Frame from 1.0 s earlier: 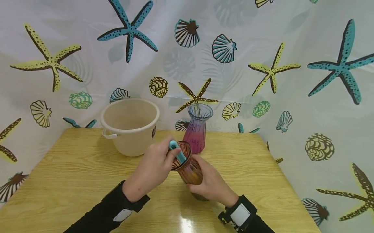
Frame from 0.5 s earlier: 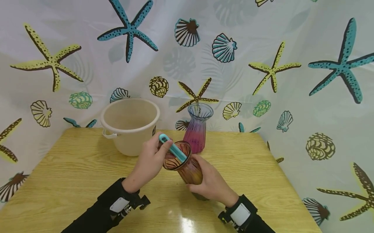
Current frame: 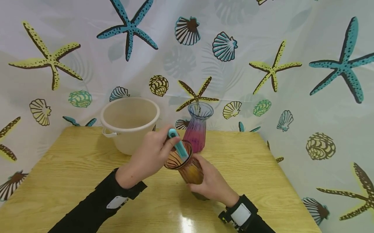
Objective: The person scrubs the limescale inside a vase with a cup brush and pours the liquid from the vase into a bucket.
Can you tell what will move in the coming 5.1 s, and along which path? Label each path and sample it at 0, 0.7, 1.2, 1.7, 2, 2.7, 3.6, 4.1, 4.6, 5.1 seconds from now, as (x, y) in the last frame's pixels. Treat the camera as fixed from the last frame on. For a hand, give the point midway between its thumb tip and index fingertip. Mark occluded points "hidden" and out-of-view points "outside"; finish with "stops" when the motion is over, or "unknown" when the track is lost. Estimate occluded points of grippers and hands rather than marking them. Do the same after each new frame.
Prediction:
teal cup brush with yellow sponge: (186, 159) (185, 159) (182, 161) (177, 155) (168, 146) (180, 158) (177, 154) (164, 141) (122, 119) (141, 153)
left hand: (179, 139) (179, 143) (174, 142) (162, 131) (150, 122) (167, 137) (166, 135) (151, 122) (94, 109) (139, 155)

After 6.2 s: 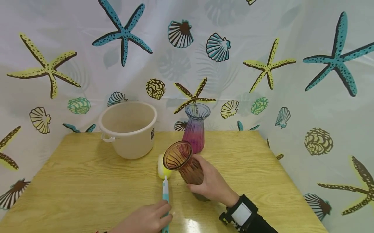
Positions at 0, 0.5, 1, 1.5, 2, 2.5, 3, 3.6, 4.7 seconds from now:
brown ribbed glass vase: (189, 171) (190, 169) (186, 163) (165, 137) (153, 120) (147, 113) (144, 113) (145, 113) (172, 120)
teal cup brush with yellow sponge: (164, 186) (166, 194) stops
right hand: (189, 167) (190, 166) (186, 159) (167, 137) (156, 121) (151, 117) (149, 114) (150, 114) (168, 118)

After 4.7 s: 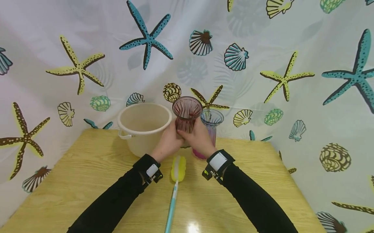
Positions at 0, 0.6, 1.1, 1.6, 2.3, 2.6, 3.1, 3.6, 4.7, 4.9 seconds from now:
brown ribbed glass vase: (186, 123) (183, 129) stops
blue and pink glass vase: (209, 134) (209, 134) (209, 134) (209, 134) (209, 134) (209, 134) (209, 134) (211, 137) (209, 147) (197, 148)
left hand: (182, 126) (178, 133) (178, 134) (178, 136) (199, 138) (203, 135) (204, 134) (206, 136) (206, 146) (194, 147)
right hand: (184, 121) (183, 128) (183, 129) (187, 127) (215, 132) (216, 128) (209, 129) (210, 131) (207, 139) (196, 139)

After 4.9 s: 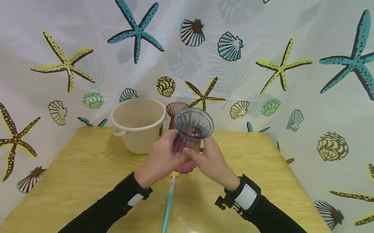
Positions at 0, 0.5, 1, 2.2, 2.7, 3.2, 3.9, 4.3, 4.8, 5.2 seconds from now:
blue and pink glass vase: (189, 144) (155, 157) (148, 168) (173, 168) stops
teal cup brush with yellow sponge: (171, 194) (171, 194) (171, 194) (171, 194) (171, 194) (189, 195) (196, 190) (205, 179) (223, 135) (223, 104)
left hand: (188, 142) (158, 152) (153, 166) (178, 166) stops
right hand: (189, 135) (154, 149) (144, 160) (173, 159) (189, 181) (179, 224) (187, 218) (198, 191) (227, 135) (239, 93)

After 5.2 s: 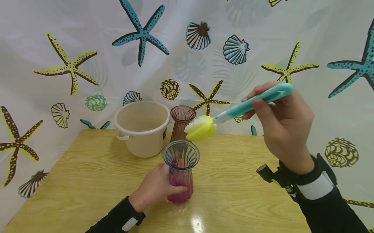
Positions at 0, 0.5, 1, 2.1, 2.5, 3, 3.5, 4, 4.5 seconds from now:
teal cup brush with yellow sponge: (236, 111) (208, 123) hidden (185, 164) (185, 164) (183, 167) (178, 166) (185, 166) (181, 166)
right hand: (251, 100) (220, 100) unknown

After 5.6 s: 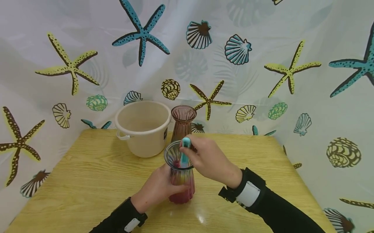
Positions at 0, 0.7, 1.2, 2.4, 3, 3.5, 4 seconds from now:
right hand: (185, 149) (184, 149) (184, 149) (179, 151) (182, 146) (177, 152) (181, 147)

